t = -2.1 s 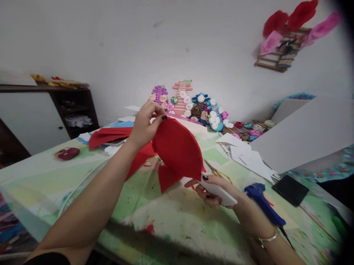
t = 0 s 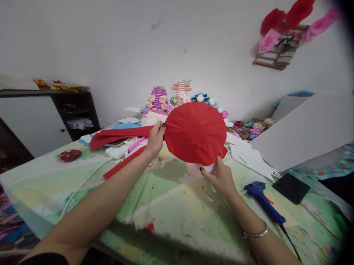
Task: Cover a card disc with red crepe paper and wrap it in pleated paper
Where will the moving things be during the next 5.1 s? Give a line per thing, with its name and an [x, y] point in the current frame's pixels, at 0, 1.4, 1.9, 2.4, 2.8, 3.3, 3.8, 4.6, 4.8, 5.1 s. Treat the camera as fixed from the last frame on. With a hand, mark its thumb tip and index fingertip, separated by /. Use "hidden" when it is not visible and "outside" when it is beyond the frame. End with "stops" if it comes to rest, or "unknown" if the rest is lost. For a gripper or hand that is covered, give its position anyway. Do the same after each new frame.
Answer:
red crepe-covered disc with white handle: [195, 133] [202, 131] [202, 132] [203, 131] [202, 132] [196, 135] [200, 133] stops
left hand: [167, 123]/[166, 131] [175, 130]/[172, 127] [176, 128]/[174, 129] [175, 132]/[174, 133] [172, 135]/[173, 135] [171, 133]/[170, 131] [172, 128]/[172, 127] [171, 132]/[172, 131] [171, 133]/[174, 131] [169, 135]/[172, 134]
right hand: [202, 167]/[209, 159] [208, 165]/[213, 156] [209, 165]/[213, 155] [211, 164]/[216, 154] [210, 165]/[215, 156] [207, 168]/[209, 157] [209, 167]/[212, 154] [210, 167]/[212, 156] stops

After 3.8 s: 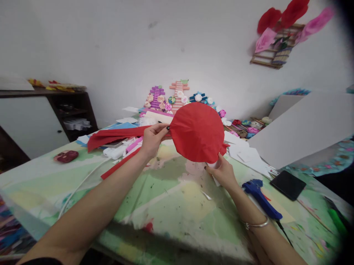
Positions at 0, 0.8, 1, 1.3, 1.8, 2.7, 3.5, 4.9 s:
red crepe-covered disc with white handle: [197, 132] [197, 132] [199, 131] [198, 133] [194, 134] [197, 132] [189, 135] [187, 120]
left hand: [170, 128]/[170, 126] [169, 132]/[170, 130] [169, 133]/[172, 131] [167, 134]/[170, 133] [165, 134]/[167, 133] [168, 127]/[167, 135] [163, 126]/[160, 131] [186, 89]/[171, 111]
right hand: [208, 166]/[211, 153] [208, 166]/[210, 155] [210, 165]/[212, 155] [210, 166]/[212, 156] [208, 167]/[209, 156] [207, 166]/[212, 159] [200, 168]/[206, 161] [216, 157]/[196, 153]

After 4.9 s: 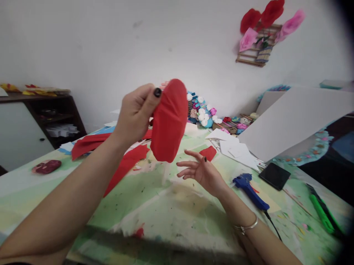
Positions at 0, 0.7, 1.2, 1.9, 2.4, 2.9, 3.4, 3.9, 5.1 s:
red crepe-covered disc with white handle: [169, 121] [181, 176] stops
left hand: [163, 90]/[153, 113] [201, 216]/[192, 210] [187, 209]/[188, 214] [188, 217]/[190, 222] [188, 213]/[189, 221] [185, 212]/[185, 219] [187, 216]/[189, 221] [190, 220]/[184, 223] [189, 215]/[189, 221]
right hand: [203, 155]/[185, 153] [213, 158]/[212, 151] [204, 210]/[198, 212] [197, 218]/[194, 221] [197, 217]/[193, 219] [196, 219]/[190, 222] [197, 218]/[192, 219] stops

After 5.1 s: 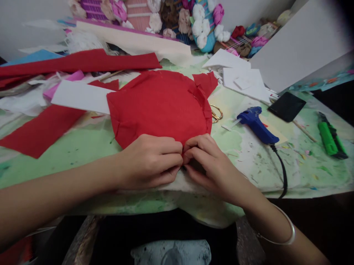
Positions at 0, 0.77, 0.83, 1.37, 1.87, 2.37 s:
red crepe-covered disc with white handle: [160, 114] [163, 118] [164, 118] [167, 123] stops
blue hot glue gun: [257, 124] [257, 124] [257, 124] [256, 122] [342, 112] [227, 168]
left hand: [178, 163]/[179, 168] [180, 164]/[182, 169] [179, 164]/[182, 168] [168, 171]/[175, 172] [166, 171]/[170, 177] [166, 172]/[170, 176]
right hand: [187, 163]/[185, 165] [215, 156]/[212, 155] [232, 147]/[234, 143] [255, 132]/[264, 126] [304, 125]/[296, 127] [218, 180]/[205, 174]

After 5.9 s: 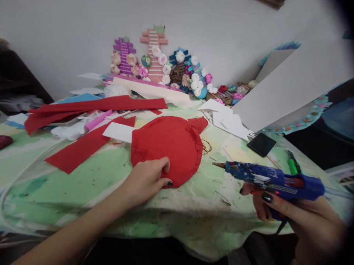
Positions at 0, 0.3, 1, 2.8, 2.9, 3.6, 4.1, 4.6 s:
red crepe-covered disc with white handle: [166, 151] [168, 151] [168, 153] [162, 79] [166, 104] [172, 136] [171, 135] [169, 135]
blue hot glue gun: hidden [277, 175] [260, 166] hidden [243, 159] [216, 191] [195, 191] [186, 187]
left hand: [167, 179]/[165, 176] [169, 168]/[165, 170] [127, 147]/[142, 133] [151, 112]/[148, 121] [164, 126]/[162, 136] [177, 172]/[176, 166] [181, 177]/[176, 166] [178, 181]/[176, 167]

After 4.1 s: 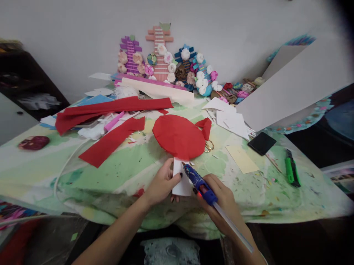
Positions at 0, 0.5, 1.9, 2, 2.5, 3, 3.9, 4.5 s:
blue hot glue gun: [200, 184] [193, 181] [199, 182] [200, 182] [202, 183] [221, 180] [246, 167] [246, 167]
left hand: [188, 173]/[183, 163] [185, 176]/[183, 164] [184, 174]/[183, 165] [184, 175]/[183, 166] [184, 175]/[182, 165] [182, 170]/[181, 161] [185, 180]/[182, 162] [185, 181]/[181, 162]
right hand: [201, 191]/[200, 190] [195, 187]/[194, 187] [198, 187]/[201, 190] [198, 187]/[202, 191] [201, 187]/[204, 191] [218, 185]/[219, 179] [193, 162]/[190, 161] [188, 159]/[186, 161]

